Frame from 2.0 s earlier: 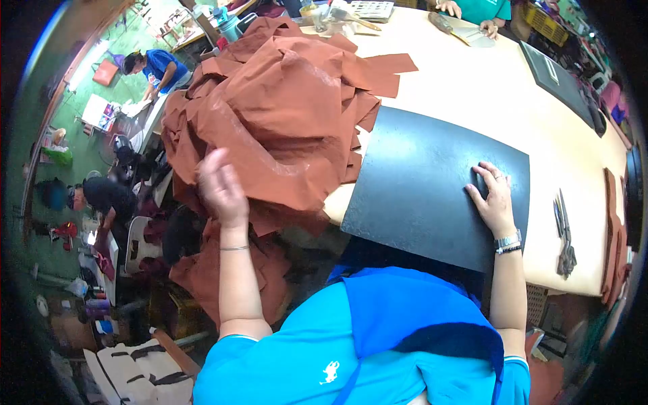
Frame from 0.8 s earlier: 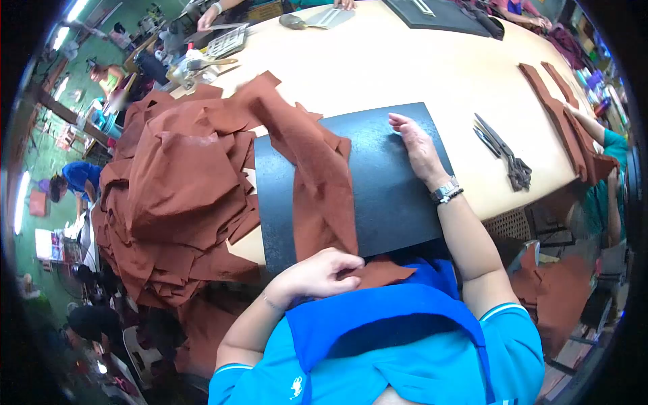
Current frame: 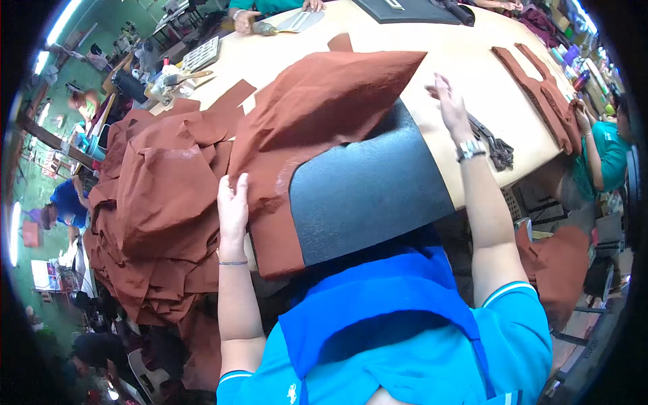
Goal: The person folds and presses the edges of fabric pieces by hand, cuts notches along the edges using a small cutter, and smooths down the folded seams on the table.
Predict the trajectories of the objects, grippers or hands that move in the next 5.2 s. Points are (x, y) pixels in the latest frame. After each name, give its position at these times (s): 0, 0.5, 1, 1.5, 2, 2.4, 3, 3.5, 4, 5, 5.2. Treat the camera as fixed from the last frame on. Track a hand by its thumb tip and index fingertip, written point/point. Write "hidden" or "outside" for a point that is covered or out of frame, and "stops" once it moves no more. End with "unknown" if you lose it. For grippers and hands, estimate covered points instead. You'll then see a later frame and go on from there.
rust-brown fabric piece: (314, 106) (321, 124) (317, 128) (325, 113) (319, 122) (320, 118) (318, 119) (319, 118) (331, 120) (298, 124) (298, 122)
small black thread cutter: (465, 129) (466, 132) (357, 117) (475, 88) (347, 189) (341, 176) (340, 178) (338, 181) (358, 171) (396, 154) (389, 151)
left hand: (244, 176)/(238, 172) (275, 184)/(276, 172) (270, 187)/(285, 177) (277, 188)/(281, 174) (289, 191)/(283, 171) (292, 192)/(285, 172) (290, 191)/(283, 171) (290, 192)/(282, 171) (292, 208)/(287, 185) (348, 156)/(343, 155) (343, 152)/(340, 152)
right hand: (436, 80)/(434, 73) (470, 139)/(472, 131) (362, 139)/(360, 111) (468, 100)/(475, 82) (338, 176)/(328, 182) (333, 158)/(326, 178) (333, 164)/(328, 184) (328, 165)/(323, 184) (331, 178)/(335, 196) (395, 135)/(383, 148) (389, 135)/(375, 147)

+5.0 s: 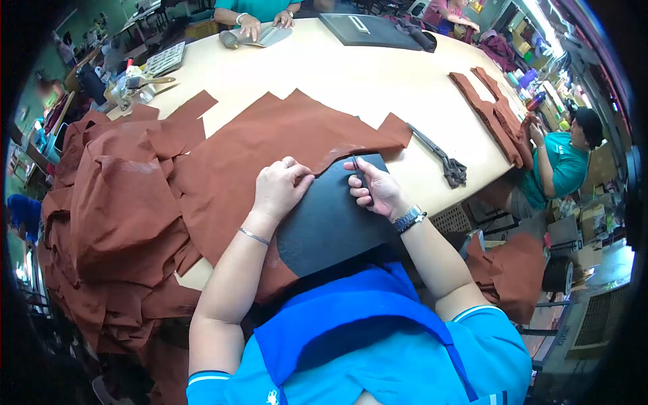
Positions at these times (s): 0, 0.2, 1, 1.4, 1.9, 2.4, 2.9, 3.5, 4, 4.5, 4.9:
rust-brown fabric piece: (265, 142) (266, 140) (264, 142) (260, 142) (262, 142) (256, 155) (274, 215) (270, 194) (280, 207) (280, 213) (273, 206)
small black thread cutter: (359, 174) (352, 172) (348, 168) (348, 171) (394, 166) (428, 162) stops
left hand: (311, 176)/(306, 174) (307, 172)/(304, 171) (307, 171)/(303, 173) (306, 172)/(302, 173) (305, 177)/(303, 170) (273, 132)/(232, 119) (303, 244)/(268, 208) (346, 199)/(328, 175) (315, 171)/(322, 171) (310, 172)/(318, 173) (301, 159)/(305, 160)
right hand: (358, 157)/(345, 168) (352, 156)/(337, 168) (345, 152)/(334, 163) (344, 155)/(334, 167) (395, 145)/(385, 154) (329, 208)/(337, 176) (393, 163)/(390, 158) (359, 182)/(350, 170) (357, 177)/(351, 174) (351, 187)/(346, 178) (341, 190)/(332, 176)

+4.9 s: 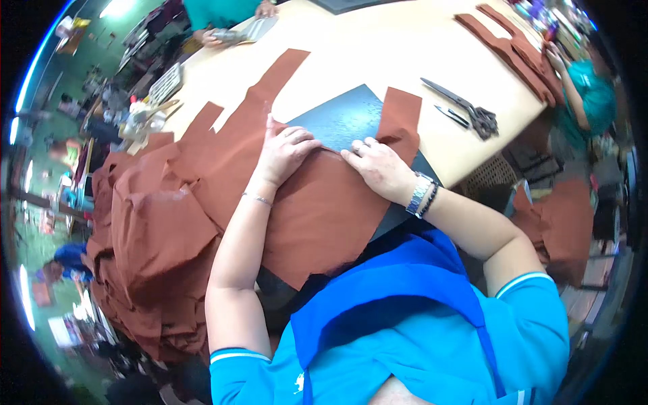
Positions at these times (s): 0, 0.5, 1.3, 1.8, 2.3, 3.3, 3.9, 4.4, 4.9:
rust-brown fabric piece: (294, 197) (294, 201) (348, 194) (370, 197) (356, 203) (353, 219) (345, 218) (336, 230) (328, 230)
left hand: (311, 144)/(316, 144) (311, 143)/(315, 140) (319, 212)/(304, 175) (353, 210)/(333, 185) (322, 180)/(322, 173) (310, 214)/(310, 205) (293, 223)/(294, 220) (281, 232)/(286, 226) (271, 232)/(273, 227)
right hand: (358, 167)/(347, 153) (345, 155)/(325, 144) (394, 90)/(387, 81) (357, 151)/(345, 138) (354, 152)/(341, 141) (339, 208)/(326, 175) (332, 237)/(313, 201) (324, 249)/(303, 214) (316, 253)/(292, 218)

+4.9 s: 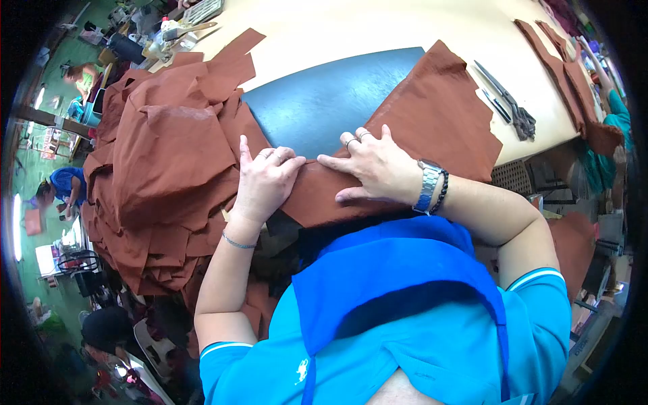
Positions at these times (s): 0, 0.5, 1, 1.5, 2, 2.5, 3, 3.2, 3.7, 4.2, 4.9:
rust-brown fabric piece: (359, 177) (385, 172) (361, 187) (203, 294) (134, 356) hidden hidden hidden hidden hidden hidden
rust-brown fabric piece: (169, 154) (169, 154) (169, 154) (169, 154) (169, 154) (169, 154) (166, 144) (158, 134) (163, 138) (230, 58) (341, 103)
left hand: (295, 167)/(300, 161) (306, 193)/(301, 182) (324, 248)/(314, 221) (128, 353)/(123, 343) (139, 334)/(138, 340) (172, 286)/(159, 300) (179, 104)/(172, 111) (165, 98)/(150, 111) (148, 113)/(150, 112) (264, 84)/(270, 82) (280, 143)/(250, 126)
right hand: (340, 200)/(323, 156) (373, 188)/(361, 144) (337, 203)/(313, 159) (370, 94)/(361, 79) (368, 101)/(362, 85) (366, 107)/(362, 90) (368, 106)/(365, 91) (367, 104)/(366, 90) (367, 104)/(365, 91) (384, 74)/(380, 61) (396, 86)/(413, 66)

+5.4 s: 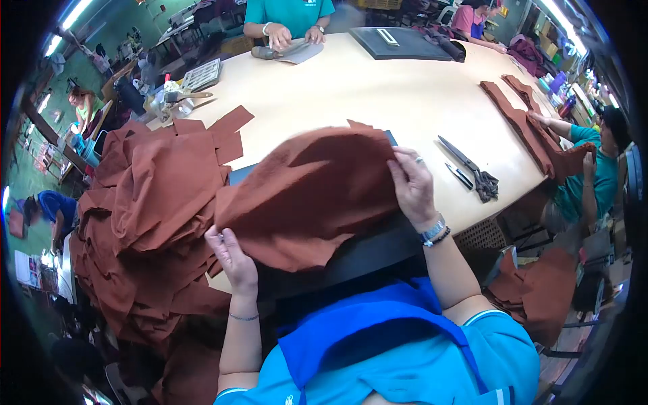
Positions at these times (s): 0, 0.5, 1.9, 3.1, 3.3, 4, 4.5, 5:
rust-brown fabric piece: (309, 197) (301, 107) (349, 158) (338, 138) stops
small black thread cutter: (460, 177) hidden (459, 166) (324, 188) (331, 192) stops
left hand: (223, 231)/(224, 221) (180, 136)/(183, 120) (289, 203)/(268, 195) (288, 182)/(292, 175) (288, 187)/(287, 173) (289, 188)/(284, 170) stops
right hand: (392, 162)/(391, 155) (407, 85)/(398, 78) (461, 171)/(461, 161) (327, 182)/(316, 192) (330, 177)/(314, 195) (334, 181)/(326, 201) (330, 181)/(323, 202) (326, 182)/(322, 202)

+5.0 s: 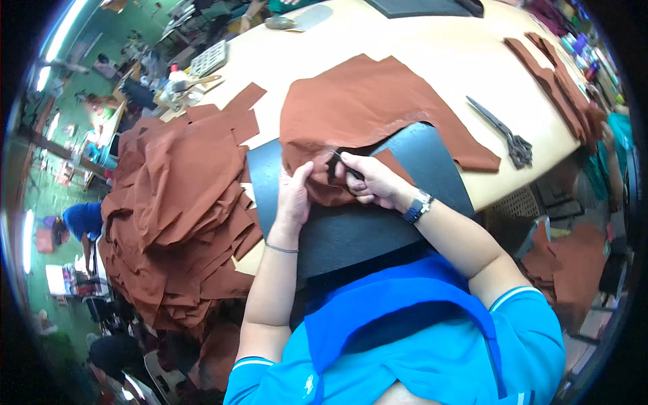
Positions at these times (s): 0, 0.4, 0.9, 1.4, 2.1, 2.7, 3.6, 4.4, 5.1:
rust-brown fabric piece: (352, 106) (312, 142) (309, 132) (302, 133) (297, 132) (297, 132) (296, 132) (307, 131) (305, 225)
small black thread cutter: (349, 167) (371, 139) (410, 134) (378, 154) (380, 152) (376, 148) (372, 149) (491, 133) (491, 133)
left hand: (309, 162)/(300, 141) (273, 218)/(227, 199) (354, 158)/(349, 150) (343, 149)/(340, 146) (341, 148)/(338, 145) (340, 147)/(337, 145) (341, 149)/(337, 144) (315, 116)/(291, 105) (379, 216)/(368, 180)
right hand: (345, 153)/(343, 175) (362, 150)/(372, 136) (413, 113)/(392, 129) (382, 137)/(367, 150) (385, 135)/(371, 150) (380, 133)/(367, 147) (378, 134)/(364, 149) (378, 209)/(383, 161) (412, 185)/(404, 160)

